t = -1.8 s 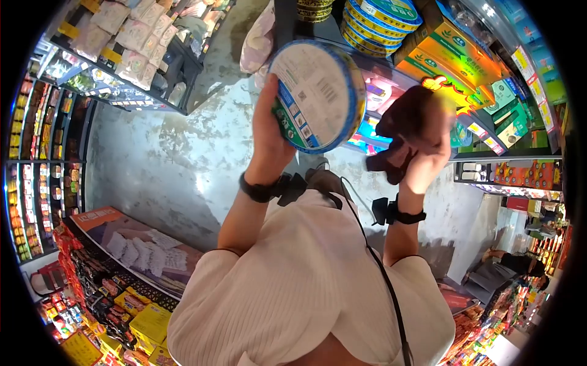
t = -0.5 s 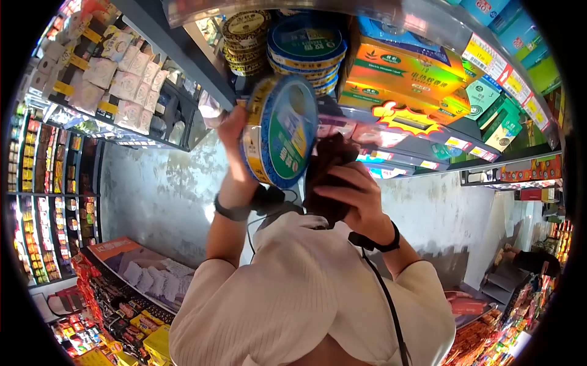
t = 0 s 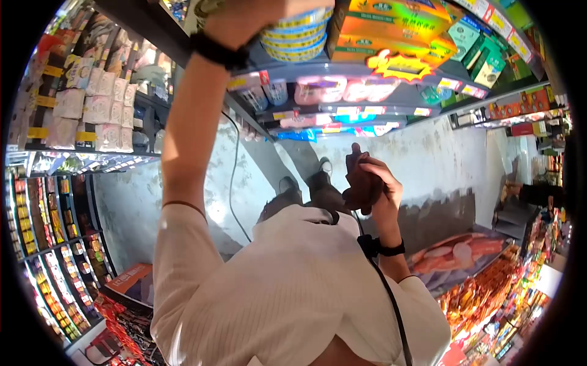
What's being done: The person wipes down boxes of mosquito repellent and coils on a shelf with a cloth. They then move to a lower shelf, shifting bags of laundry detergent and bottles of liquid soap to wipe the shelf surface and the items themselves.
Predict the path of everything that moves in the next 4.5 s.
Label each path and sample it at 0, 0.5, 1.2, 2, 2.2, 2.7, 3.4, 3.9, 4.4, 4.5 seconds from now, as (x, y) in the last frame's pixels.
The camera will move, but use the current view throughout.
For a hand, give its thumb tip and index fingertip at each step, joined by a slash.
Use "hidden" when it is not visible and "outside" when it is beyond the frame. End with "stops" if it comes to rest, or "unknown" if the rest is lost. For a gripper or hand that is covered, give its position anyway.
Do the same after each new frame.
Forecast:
brown cloth: (360, 181) (393, 190) (351, 146) (334, 113) (308, 111) (315, 101) (322, 99) (323, 112) (298, 111) (303, 116)
pink laundry detergent bag: (303, 120) (303, 120) (303, 120) (303, 120) (303, 120) (303, 120) (303, 120) (305, 108) (302, 109) (300, 109)
left hand: outside (317, 138)/(317, 129) (332, 152)/(330, 149) (317, 129)/(316, 126) (301, 127)/(302, 126) (300, 124)/(304, 125) (290, 125)/(291, 127) (285, 113)/(278, 109) stops
right hand: (369, 178)/(362, 166) (397, 177)/(391, 169) (362, 137)/(354, 134) (336, 110)/(336, 108) (313, 114)/(308, 111) (312, 101)/(307, 94) (323, 101)/(318, 94) (325, 115)/(317, 111) (302, 115)/(295, 109) (307, 120)/(298, 117)

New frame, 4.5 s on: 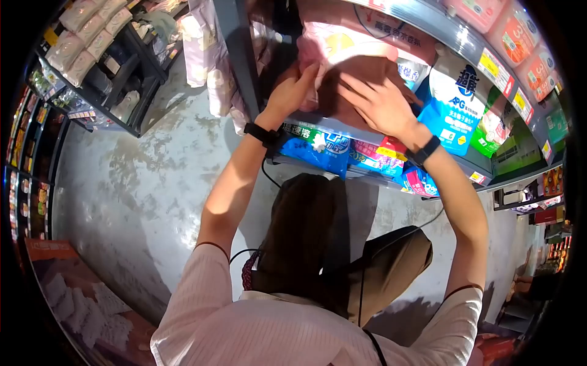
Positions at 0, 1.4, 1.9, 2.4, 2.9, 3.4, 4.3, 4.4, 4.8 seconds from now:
brown cloth: (358, 87) (345, 75) (301, 81) (280, 61) (278, 57) (278, 55) (414, 89) (411, 91) (404, 98)
left hand: (316, 65)/(307, 62) (327, 135)/(314, 96) (336, 155)/(339, 129) (332, 154)/(329, 138) (335, 150)/(330, 135) (330, 153)/(329, 137) (339, 135)/(338, 110) (342, 123)/(338, 105) (390, 97)/(391, 79)
right hand: (361, 102)/(345, 83) (346, 76)/(347, 48) (276, 88)/(275, 88) (271, 83)/(266, 76) (268, 75)/(266, 65) (269, 80)/(266, 77) (436, 73)/(441, 58) (433, 80)/(437, 63) (415, 97)/(418, 75)

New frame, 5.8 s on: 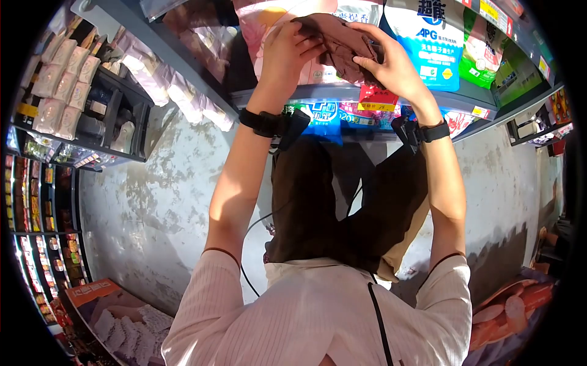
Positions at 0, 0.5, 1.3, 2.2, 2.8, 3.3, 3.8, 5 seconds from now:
brown cloth: (339, 46) (332, 47) (321, 55) (377, 65) (433, 15) (441, 72) (429, 34) (464, 81)
left hand: (296, 23)/(306, 22) (290, 9)/(294, 5) (314, 63)/(315, 45) (369, 67)/(370, 58) (422, 14)/(418, 7) (435, 78)/(442, 71) (417, 39)/(425, 30) (468, 99)/(461, 98)
right hand: (355, 56)/(350, 25) (364, 44)/(354, 19) (341, 72)/(323, 54) (393, 76)/(387, 57) (448, 17)/(444, 4) (454, 84)/(448, 74) (447, 37)/(437, 22) (470, 96)/(465, 90)

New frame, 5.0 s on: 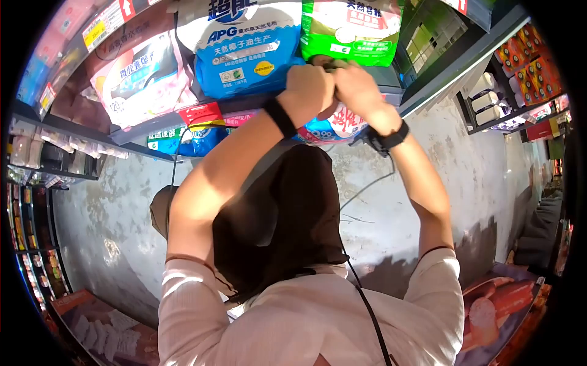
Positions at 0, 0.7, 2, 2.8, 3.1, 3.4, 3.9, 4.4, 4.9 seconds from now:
brown cloth: (326, 66) (363, 74) (480, 54) outside outside (105, 5) outside outside outside
left hand: (331, 87)/(322, 89) (352, 88)/(351, 87) (463, 50)/(462, 37) (443, 5)/outside outside (126, 27)/(117, 8) outside outside outside
right hand: (339, 82)/(331, 77) (373, 82)/(371, 82) (489, 67)/(499, 45) (463, 7)/outside outside (129, 24)/outside unknown

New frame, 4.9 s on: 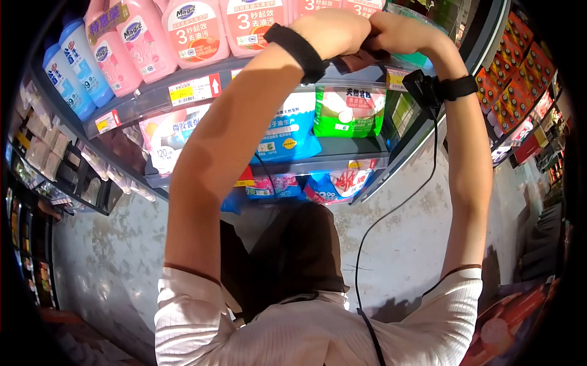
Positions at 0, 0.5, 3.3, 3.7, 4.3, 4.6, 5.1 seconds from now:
brown cloth: (362, 55) (368, 51) outside (259, 41) outside (305, 1) hidden
twin pack of pink cleaner bottles: (225, 27) (225, 27) (225, 20) (224, 7) (221, 8) (217, 9) (202, 8)
left hand: (348, 42)/(349, 38) (355, 38)/(351, 36) outside outside outside unknown
right hand: (371, 42)/(369, 38) (370, 39)/(370, 34) outside (283, 42)/(275, 31) outside outside outside

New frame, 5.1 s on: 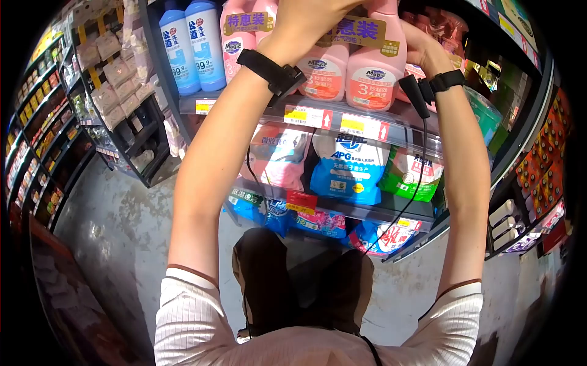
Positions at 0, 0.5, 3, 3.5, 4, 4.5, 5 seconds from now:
brown cloth: hidden hidden (439, 104) (362, 130) (412, 144) (260, 119) (247, 132)
twin pack of pink cleaner bottles: (351, 60) (351, 60) (349, 74) stops
left hand: outside outside (353, 23)/outside (349, 38)/outside (343, 44)/(340, 11) (240, 79)/(238, 67) (241, 190)/(229, 167)
right hand: (366, 16)/(353, 22) (376, 1)/(361, 8) (455, 114)/(449, 99) (378, 133)/(370, 120) (428, 145)/(426, 133) (271, 117)/(267, 111) (248, 108)/(245, 102)

